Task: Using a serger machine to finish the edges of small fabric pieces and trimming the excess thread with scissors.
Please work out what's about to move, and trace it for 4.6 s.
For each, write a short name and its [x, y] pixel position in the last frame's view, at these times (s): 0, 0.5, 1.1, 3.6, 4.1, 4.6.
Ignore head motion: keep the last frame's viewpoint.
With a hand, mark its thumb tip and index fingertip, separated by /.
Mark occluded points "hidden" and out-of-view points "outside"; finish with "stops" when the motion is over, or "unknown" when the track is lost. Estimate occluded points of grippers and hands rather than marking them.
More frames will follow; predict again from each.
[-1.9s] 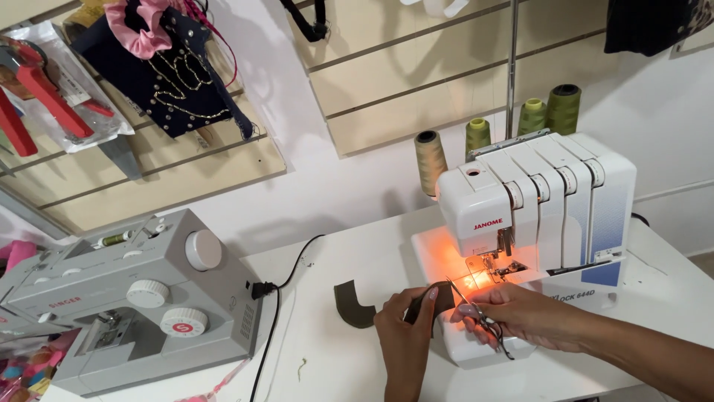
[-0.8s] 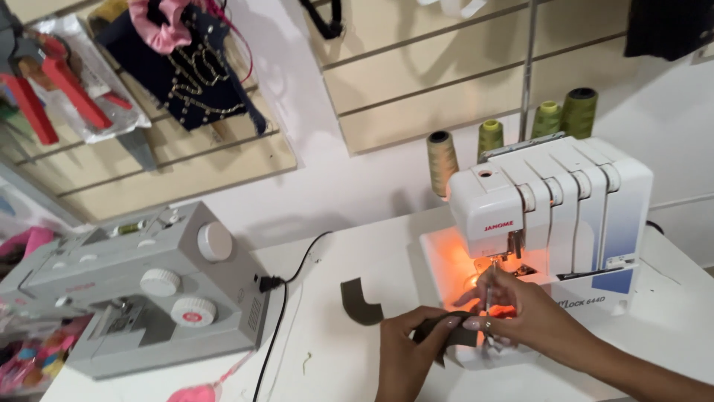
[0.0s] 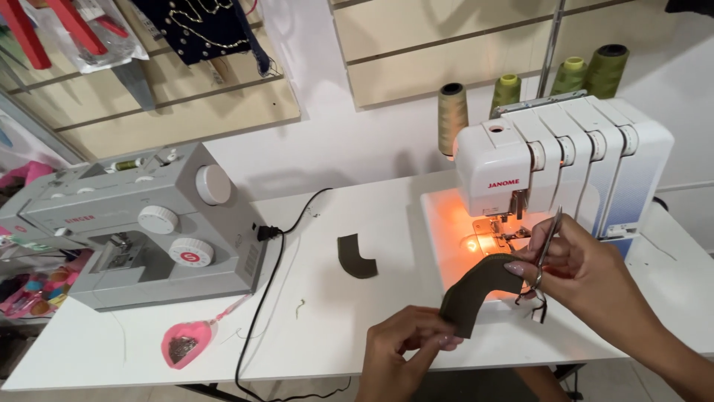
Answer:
metal scissors with striped ribbon: [542, 259] outside [528, 381] hidden hidden [667, 288]
small curved olive fabric piece: [476, 285] [491, 311] [517, 335] [353, 260] stops
green thread scrap: hidden hidden hidden [132, 339] [161, 330] [161, 330]
left hand: [449, 337]/[452, 331] [487, 350]/[497, 335] [503, 370]/[523, 350] [124, 340]/[124, 344] [129, 357]/[137, 335] [152, 309]/[139, 290]
right hand: [514, 266]/[537, 259] [576, 397]/[585, 391] outside/[574, 399] unknown

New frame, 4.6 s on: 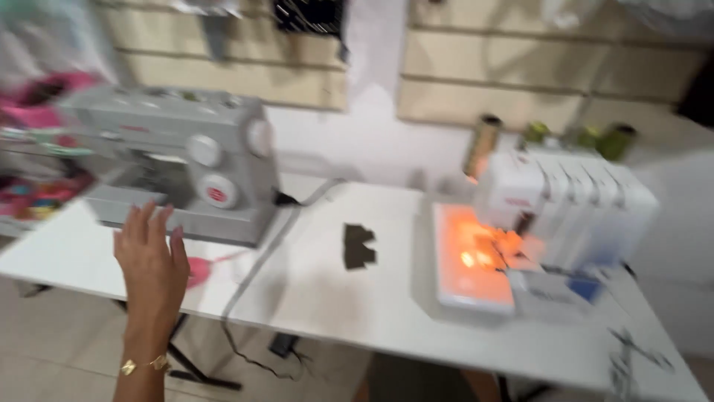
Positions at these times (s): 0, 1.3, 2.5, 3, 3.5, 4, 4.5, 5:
large olive fabric panel: [418, 382] outside [486, 321] [446, 308] [446, 290] [452, 271] [458, 277] [468, 271]
left hand: [174, 234]/[170, 213] outside/[461, 375] [410, 358]/[429, 357] [497, 298]/[501, 278] [489, 315]/[482, 294] [477, 288]/[487, 270] [468, 177]/[484, 202] [481, 159]/[502, 167]
right hand: outside outside [520, 338]/[505, 326] [479, 339]/[520, 357] [487, 327]/[483, 333] [494, 319]/[491, 296] [499, 308]/[491, 290] [505, 299]/[495, 281]

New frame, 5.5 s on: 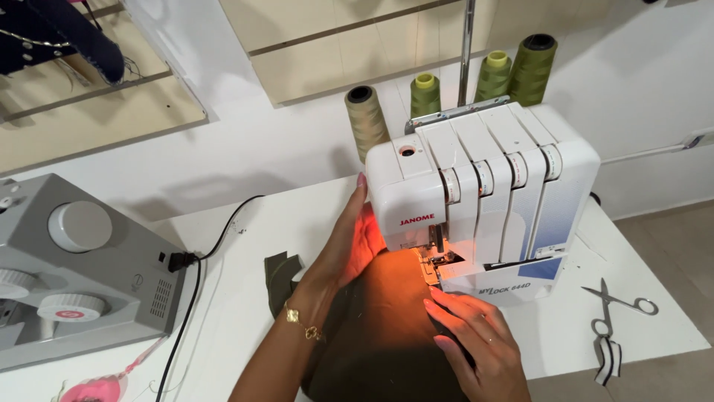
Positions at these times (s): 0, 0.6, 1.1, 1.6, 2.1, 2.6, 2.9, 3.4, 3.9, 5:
large olive fabric panel: [377, 329] [373, 322] [387, 330] [356, 354] [400, 369] [369, 352] [363, 341] [385, 340] [382, 333] [360, 330]
left hand: [364, 176]/[412, 178] [423, 341]/[417, 305] [352, 164]/[409, 180] [352, 162]/[389, 151] outside/[394, 305] [420, 362]/[415, 311] [411, 345]/[409, 300] [363, 176]/[387, 164] [364, 154]/[398, 153] [405, 330]/[423, 294]
right hand: [439, 335]/[428, 305] [460, 337]/[448, 310] [501, 352]/[455, 338] outside/[393, 383] [440, 335]/[452, 287] [452, 365]/[444, 338] [441, 355]/[428, 332] [446, 355]/[428, 329] [450, 346]/[436, 321] [448, 359]/[436, 338]

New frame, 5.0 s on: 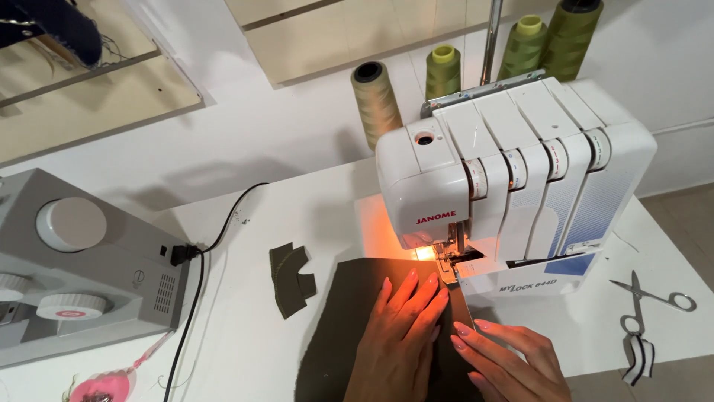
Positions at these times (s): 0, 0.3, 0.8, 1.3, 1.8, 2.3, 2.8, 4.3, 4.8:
large olive fabric panel: [374, 333] [375, 331] [381, 329] [388, 330] [395, 329] [418, 330] [422, 328] [412, 310] [397, 292]
left hand: [423, 332]/[443, 295] [428, 330]/[442, 292] [430, 316]/[444, 278] [429, 306]/[440, 270] [426, 297]/[438, 261] [422, 284]/[434, 257] [421, 270]/[430, 267] [397, 244]/[405, 250] [436, 327]/[444, 303]

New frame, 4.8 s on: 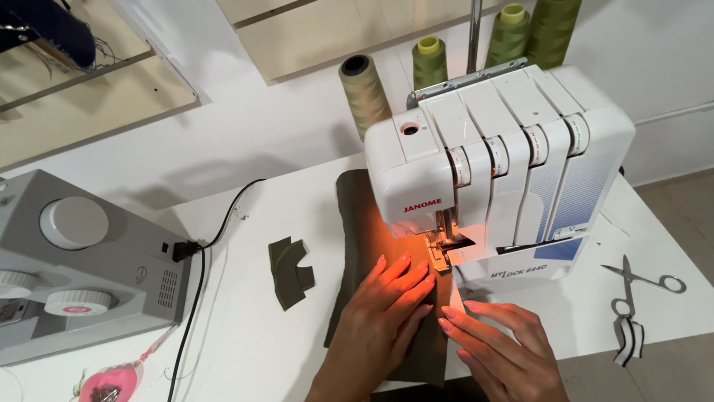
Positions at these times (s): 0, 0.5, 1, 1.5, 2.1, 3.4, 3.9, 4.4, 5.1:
metal scissors with striped ribbon: [631, 278] [631, 278] [631, 278] [631, 278] [631, 278] [633, 308] [478, 350] [410, 302] [412, 301]
large olive fabric panel: [385, 274] [377, 264] [378, 257] [378, 253] [378, 244] [348, 263] [350, 289] [348, 298] [351, 300]
left hand: [422, 306]/[429, 283] [411, 286]/[429, 265] [408, 268]/[423, 262] [407, 258]/[422, 244] [404, 242]/[415, 241] [384, 254]/[373, 220] [378, 225]/[375, 219] [387, 242]/[379, 246] [390, 243]/[381, 245]
right hand: [464, 347]/[446, 324] [471, 347]/[453, 324] [471, 347]/[453, 325] [471, 347]/[453, 323] [615, 299]/[657, 264] [635, 287]/[605, 279] [468, 338]/[451, 325] [394, 287]/[403, 307] [395, 282]/[412, 305]

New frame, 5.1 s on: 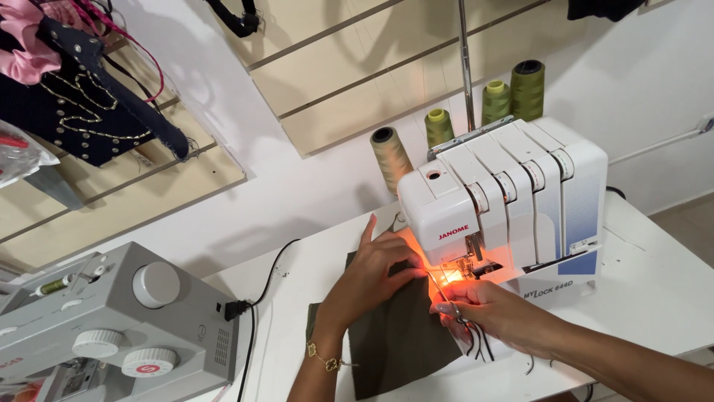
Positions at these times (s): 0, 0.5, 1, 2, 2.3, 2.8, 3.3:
metal scissors with striped ribbon: [452, 306] [446, 302] [445, 306] [436, 305] [438, 301] [437, 305] [473, 323]
large olive fabric panel: [396, 327] [392, 328] [392, 328] [388, 327] [389, 327] [387, 327] [359, 343]
left hand: [423, 273]/[416, 275] [416, 272]/[411, 274] [409, 273]/[406, 274] [405, 276]/[403, 277] [405, 277]/[400, 278] [400, 277]/[399, 276] [271, 311]/[277, 308]
right hand: [432, 306]/[451, 327] [433, 300]/[428, 322] [427, 309]/[445, 325] [422, 310]/[432, 325] [420, 306]/[429, 323] [421, 298]/[420, 320] [447, 331]/[464, 322]

